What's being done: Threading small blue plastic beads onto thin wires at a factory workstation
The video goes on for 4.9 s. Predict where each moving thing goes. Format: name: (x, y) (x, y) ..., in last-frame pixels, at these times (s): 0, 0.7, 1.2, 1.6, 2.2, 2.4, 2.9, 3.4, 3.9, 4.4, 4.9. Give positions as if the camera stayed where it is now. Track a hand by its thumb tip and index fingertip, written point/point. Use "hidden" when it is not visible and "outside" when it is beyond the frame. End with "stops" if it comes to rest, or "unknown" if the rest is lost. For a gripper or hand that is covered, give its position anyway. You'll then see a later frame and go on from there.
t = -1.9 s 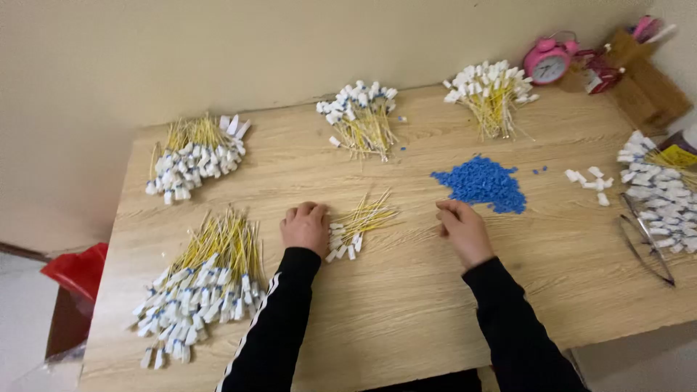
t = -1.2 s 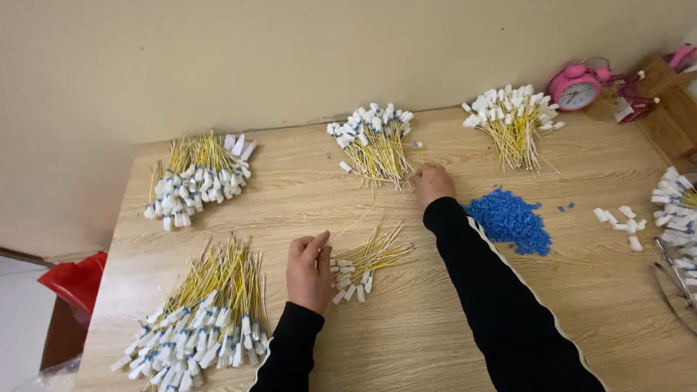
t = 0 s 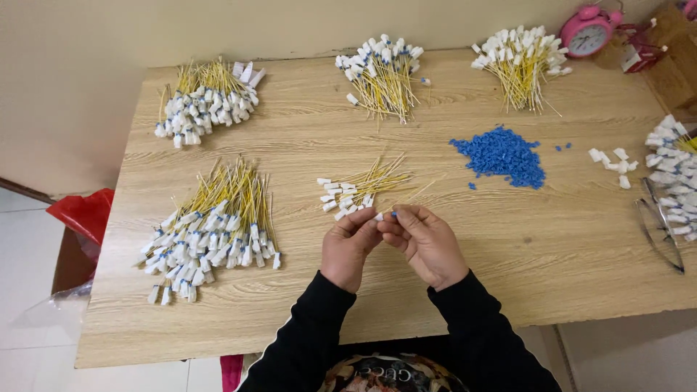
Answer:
yellow wire with white connector: (408, 199) (405, 195) (410, 198) (409, 197) (413, 195) (414, 197) (412, 200) (413, 200) (401, 210) (409, 235) (388, 244)
small blue plastic bead: (393, 215) (396, 218) (393, 222) (391, 220) (395, 218) (394, 219) (391, 220) (392, 221) (389, 222) (380, 249) (376, 250)
small blue plastic bead: hidden hidden hidden hidden hidden hidden hidden hidden hidden (465, 186) (449, 199)
left hand: (377, 222)/(373, 210) (379, 223)/(375, 210) (384, 224)/(381, 212) (378, 224)/(375, 213) (391, 228)/(384, 218) (389, 229)/(380, 219) (382, 228)/(374, 219) (383, 228)/(377, 218) (385, 228)/(379, 217) (368, 247)/(373, 242) (361, 244)/(367, 238)
right hand: (402, 211)/(396, 210) (402, 219)/(395, 208) (400, 222)/(392, 216) (394, 226)/(392, 216) (398, 220)/(401, 207) (397, 222)/(396, 214) (395, 228)/(392, 217) (396, 221)/(393, 219) (399, 232)/(389, 220) (467, 192)/(466, 194) (446, 203)/(452, 199)

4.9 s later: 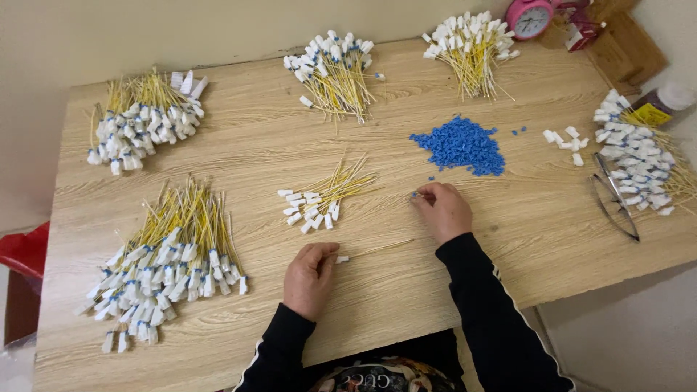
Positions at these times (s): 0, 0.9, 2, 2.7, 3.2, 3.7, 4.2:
yellow wire with white connector: hidden hidden (320, 195) (341, 214) (349, 219) stops
small blue plastic bead: (416, 195) (396, 212) (320, 235) (320, 255) (314, 261) (325, 258) (329, 257)
left hand: (332, 255)/(337, 248) (301, 223)/(293, 212) (299, 207)/(299, 198) (332, 232)/(328, 218) (342, 237)/(339, 225) (346, 239)/(344, 230) (348, 236)/(346, 227)
right hand: (414, 199)/(420, 195) (406, 209)/(409, 201) (351, 215)/(348, 205) (345, 229)/(349, 217) (349, 225)/(349, 216) (356, 228)/(355, 218) (355, 233)/(352, 219)

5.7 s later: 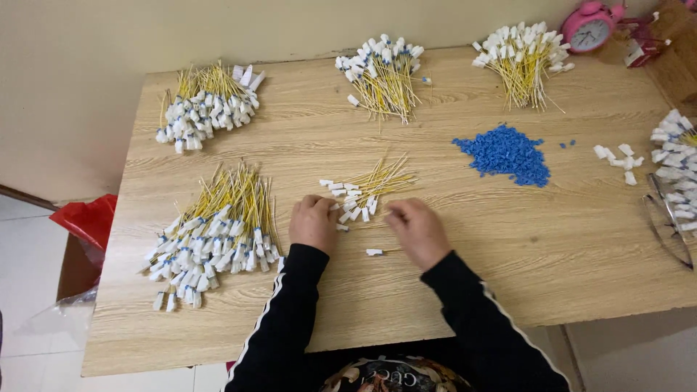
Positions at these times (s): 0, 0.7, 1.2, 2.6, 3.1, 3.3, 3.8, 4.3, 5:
yellow wire with white connector: hidden (376, 212) (407, 210) (407, 219) (400, 226) stops
yellow wire with white connector: hidden hidden hidden hidden hidden hidden hidden (372, 184) (400, 207)
small blue plastic bead: hidden hidden hidden hidden hidden hidden (439, 206) (408, 217) (385, 224)
left hand: (338, 213)/(333, 204) (361, 232)/(360, 220) (373, 235)/(381, 226) (386, 241)/(382, 227) (371, 250)/(376, 243) (359, 242)/(362, 234) (352, 209)/(344, 198) (354, 207)/(351, 197) (387, 233)/(379, 219)
right hand: (389, 216)/(387, 205) (386, 246)/(379, 240) (381, 230)/(381, 223) (399, 238)/(393, 230) (473, 169)/(484, 172) (474, 168)/(486, 175) (442, 209)/(440, 202) (410, 220)/(411, 216) (386, 226)/(385, 219)

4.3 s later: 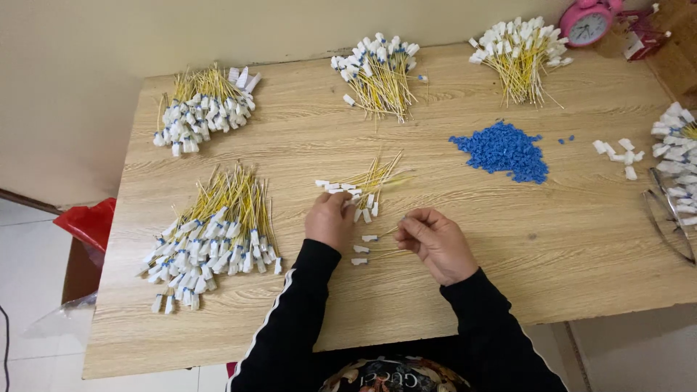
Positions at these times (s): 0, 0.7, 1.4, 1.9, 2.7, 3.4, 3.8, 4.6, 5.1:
yellow wire with white connector: (370, 185) (396, 207) (404, 207) (392, 243) (396, 242) (391, 245) stops
yellow wire with white connector: hidden hidden hidden hidden hidden hidden (367, 182) (360, 176) (391, 190)
small blue plastic bead: (405, 218) (382, 225) (382, 224) (379, 244) (373, 246) stops
small blue plastic bead: hidden hidden hidden hidden hidden hidden hidden (410, 205) (390, 214)
left hand: (352, 208)/(349, 198) (384, 234)/(375, 220) (382, 232)/(370, 223) (379, 246)/(380, 238) (362, 244)/(368, 238) (339, 220)/(339, 208) (355, 204)/(352, 194) (350, 210)/(349, 201) (363, 221)/(360, 213)
right hand: (407, 220)/(408, 216) (383, 227)/(381, 220) (389, 235)/(382, 219) (460, 191)/(461, 182) (466, 180)/(464, 173) (452, 182)/(456, 181) (448, 201)/(445, 194) (414, 209)/(412, 199) (393, 216)/(388, 209)

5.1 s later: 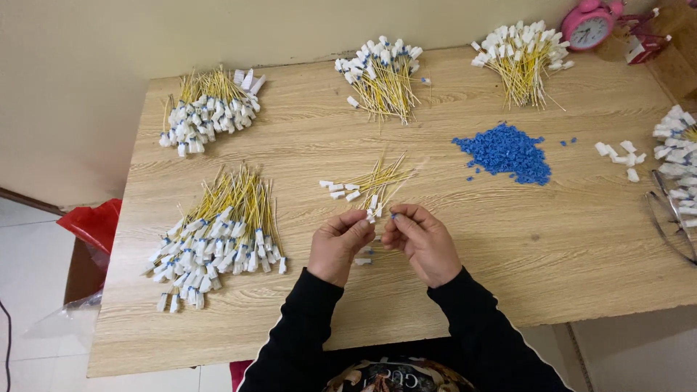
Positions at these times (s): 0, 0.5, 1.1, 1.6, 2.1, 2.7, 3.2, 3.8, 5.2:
yellow wire with white connector: (394, 192) (410, 201) (410, 201) (416, 201) (396, 240) (388, 244) (388, 244) hidden hidden
yellow wire with white connector: hidden hidden hidden hidden hidden hidden (371, 181) (398, 197) (403, 202)
small blue plastic bead: (393, 216) (391, 218) (390, 220) (386, 222) (375, 238) (364, 243) (364, 243) hidden hidden
small blue plastic bead: hidden hidden hidden hidden hidden hidden (417, 213) (397, 218) (398, 226)
left hand: (367, 222)/(364, 214) (375, 228)/(372, 214) (389, 235)/(378, 220) (385, 229)/(373, 217) (370, 247)/(373, 240) (353, 213)/(351, 209) (354, 201)/(352, 191) (372, 224)/(369, 211) (389, 233)/(380, 216)
right hand: (397, 217)/(392, 211) (391, 225)/(391, 214) (395, 220)/(392, 212) (393, 233)/(384, 215) (472, 181)/(476, 171) (464, 187)/(469, 190) (422, 215)/(417, 203) (401, 221)/(398, 210) (400, 226)/(407, 224)

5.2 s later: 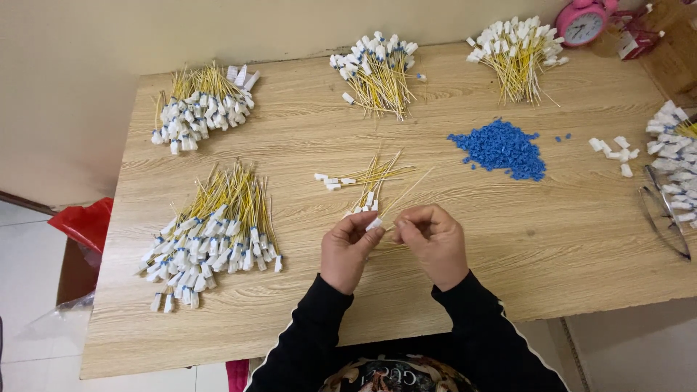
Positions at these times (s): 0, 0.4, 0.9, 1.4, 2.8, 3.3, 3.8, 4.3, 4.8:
yellow wire with white connector: hidden hidden hidden hidden (375, 186) (388, 187) (399, 192) (415, 196) (402, 195)
small blue plastic bead: hidden hidden hidden hidden hidden (413, 215) (394, 221) stops
left hand: (385, 230)/(376, 213) (396, 235)/(385, 214) (390, 234)/(383, 215) (387, 238)/(383, 222) (376, 210)/(360, 202) (369, 206)/(363, 199) (372, 222)/(369, 209) (386, 233)/(380, 219) (388, 233)/(380, 215)
right hand: (397, 223)/(403, 221) (391, 220)/(392, 218) (390, 228)/(381, 217) (396, 235)/(386, 224) (429, 217)/(429, 207) (418, 214)/(411, 209) (399, 226)/(395, 216) (395, 221)/(392, 213) (397, 220)/(395, 211)

